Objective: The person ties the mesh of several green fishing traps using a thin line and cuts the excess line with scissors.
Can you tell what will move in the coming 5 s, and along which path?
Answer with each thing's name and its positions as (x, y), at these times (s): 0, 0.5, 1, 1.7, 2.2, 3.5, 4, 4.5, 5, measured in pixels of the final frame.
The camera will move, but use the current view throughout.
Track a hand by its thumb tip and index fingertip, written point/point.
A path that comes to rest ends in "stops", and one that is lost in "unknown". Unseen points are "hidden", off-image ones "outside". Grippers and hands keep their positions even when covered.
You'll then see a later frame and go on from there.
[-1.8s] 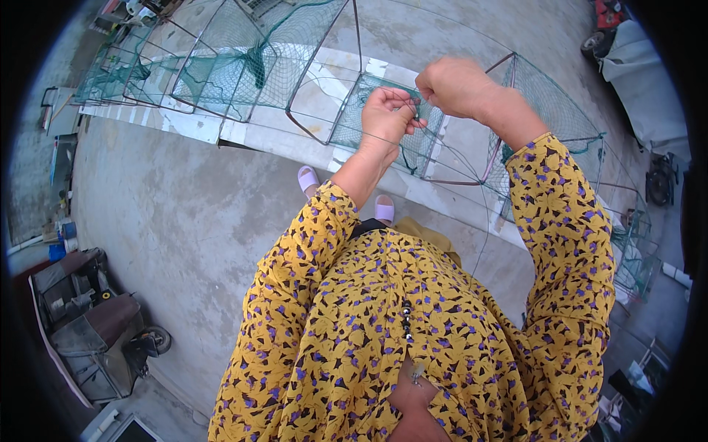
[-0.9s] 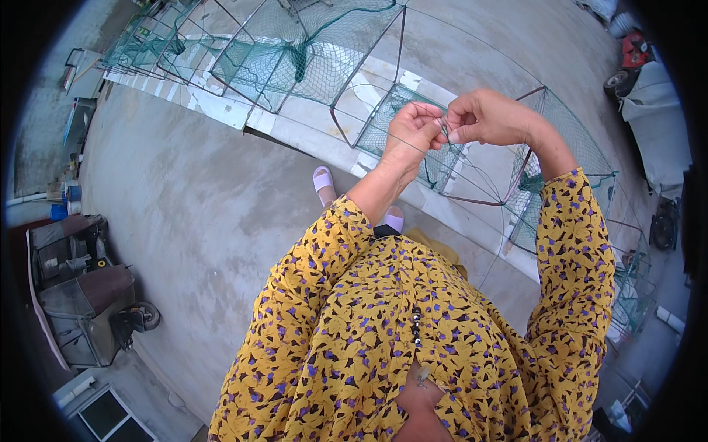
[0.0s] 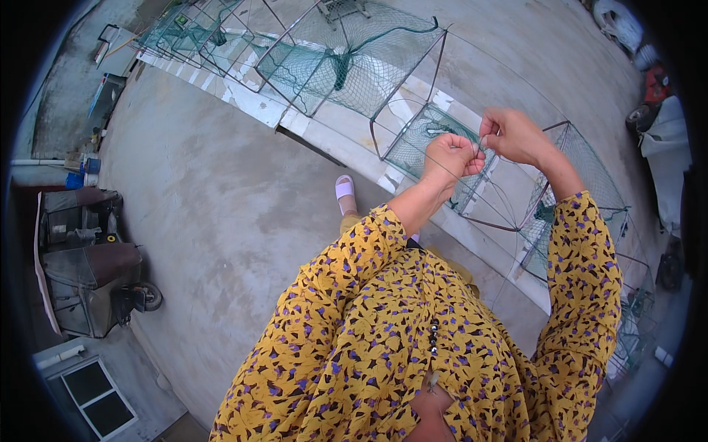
long thin green trap line: (479, 146) (483, 145) (499, 152) (545, 130) (561, 141) (545, 127) (572, 141) (585, 171) (588, 188)
left hand: (474, 144)/(473, 143) (484, 149)/(481, 149) (484, 154)/(484, 149) (522, 141)/(521, 138) (545, 145)/(545, 148) (388, 219)/(397, 209) (568, 141)/(570, 129) (584, 176)/(585, 175) (587, 186)/(589, 185)
right hand: (489, 143)/(492, 139) (485, 140)/(494, 146) (516, 159)/(520, 167) (575, 96)/(571, 103) (582, 130)/(580, 130) (549, 123)/(557, 122) (572, 140)/(580, 147) (601, 163)/(603, 168) (591, 187)/(587, 192)

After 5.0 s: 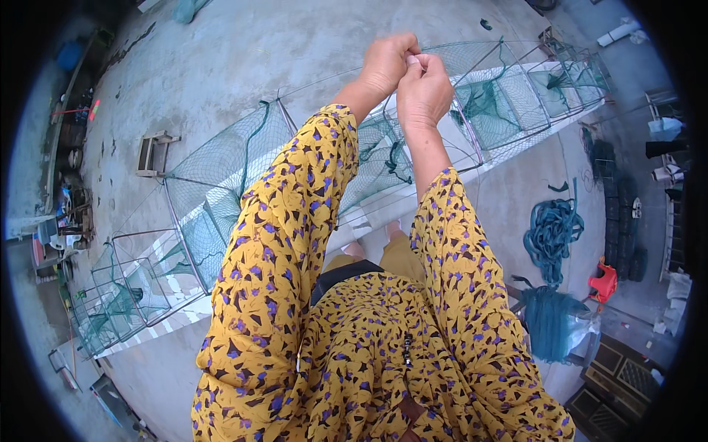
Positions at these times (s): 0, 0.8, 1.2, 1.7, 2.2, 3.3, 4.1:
long thin green trap line: (414, 57) (407, 65) (400, 64) (398, 64) (398, 65) (397, 65) hidden
left hand: (412, 54)/(413, 50) (401, 64)/(404, 61) (395, 67)/(397, 63) (390, 65)/(398, 60) (391, 68)/(395, 65) (392, 59)/(397, 56) (336, 34)/(333, 33)
right hand: (412, 56)/(415, 64) (406, 60)/(399, 59) (402, 62)/(395, 63) (397, 58)/(395, 58) (398, 61)/(391, 61) (403, 63)/(399, 68) (405, 160)/(391, 133)

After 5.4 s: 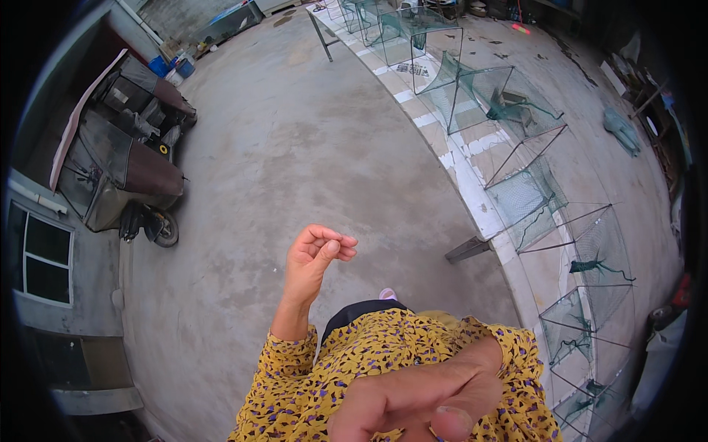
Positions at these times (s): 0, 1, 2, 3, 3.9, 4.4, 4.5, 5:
black-handled scissors: (320, 8) (320, 8) (320, 8) (319, 10) (316, 3) outside outside outside
left hand: (337, 241)/(337, 237) (258, 86)/(259, 88) unknown
right hand: (495, 380)/outside (301, 36)/(293, 41) (322, 24)/(320, 25) (322, 16)/(322, 14) (308, 10)/(314, 12) outside outside outside

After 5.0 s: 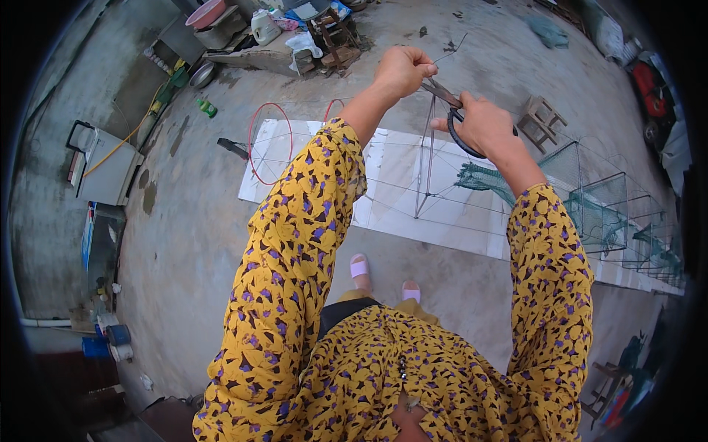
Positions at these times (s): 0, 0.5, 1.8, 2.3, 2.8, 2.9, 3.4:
black-handled scissors: (455, 107) (439, 114) (261, 176) (267, 177) (267, 177) (267, 177) hidden
short piece of thin green line: (439, 60) (375, 39) (228, 266) (319, 226) (538, 330) (557, 353) (598, 374)
left hand: (434, 69)/(429, 68) (378, 35)/(379, 38) (231, 272)/(232, 272) (313, 233)/(315, 232) (529, 326)/(526, 326) (546, 348)/(544, 348) (590, 363)/(589, 365)
right hand: (435, 123)/(466, 104) (421, 137)/(445, 122) (253, 210)/(257, 202) (333, 243)/(333, 236) (551, 324)/(546, 322) (571, 349)/(566, 347) (603, 378)/(601, 378)

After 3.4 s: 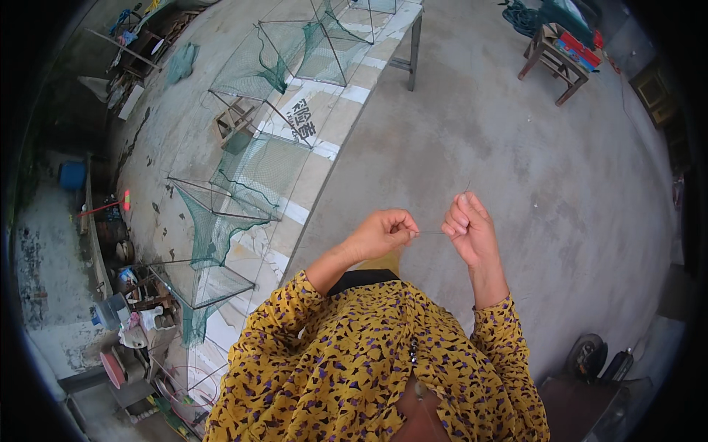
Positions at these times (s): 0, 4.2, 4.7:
short piece of thin green line: (431, 232) outside outside
left hand: (413, 233)/(416, 234) outside outside
right hand: (465, 195)/(460, 201) outside outside

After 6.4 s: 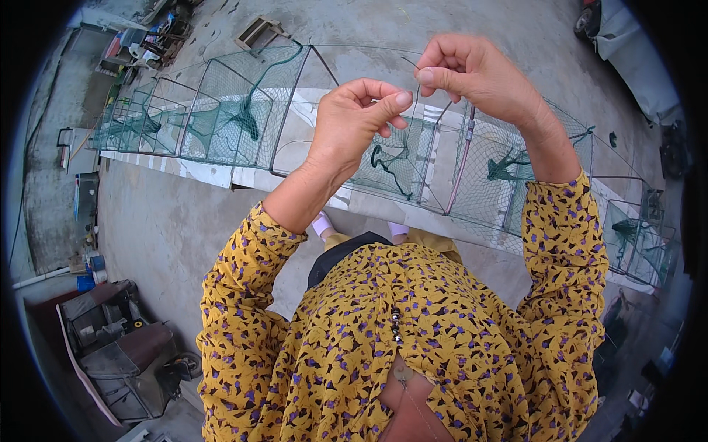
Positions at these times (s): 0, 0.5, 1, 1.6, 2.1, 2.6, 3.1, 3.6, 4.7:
short piece of thin green line: (417, 93) (439, 39) (419, 79) (413, 88) (417, 92) (412, 90) (408, 94) (400, 84) (402, 91)
long thin green trap line: (410, 119) (406, 79) (416, 93) (415, 99) (419, 101) (420, 102) (411, 104) stops
left hand: (404, 96)/(401, 97) (405, 82)/(410, 82) (412, 86)/(415, 83) (415, 93)/(414, 97) (415, 95)/(417, 101) (411, 94)/(416, 101) (403, 91)/(406, 97) stops
right hand: (423, 76)/(426, 78) (440, 50)/(436, 52) (429, 86)/(424, 68) (424, 101)/(429, 95) (427, 87)/(421, 88) (425, 93)/(425, 87) (422, 95)/(427, 93) (409, 82)/(414, 94) (407, 88)/(412, 95)

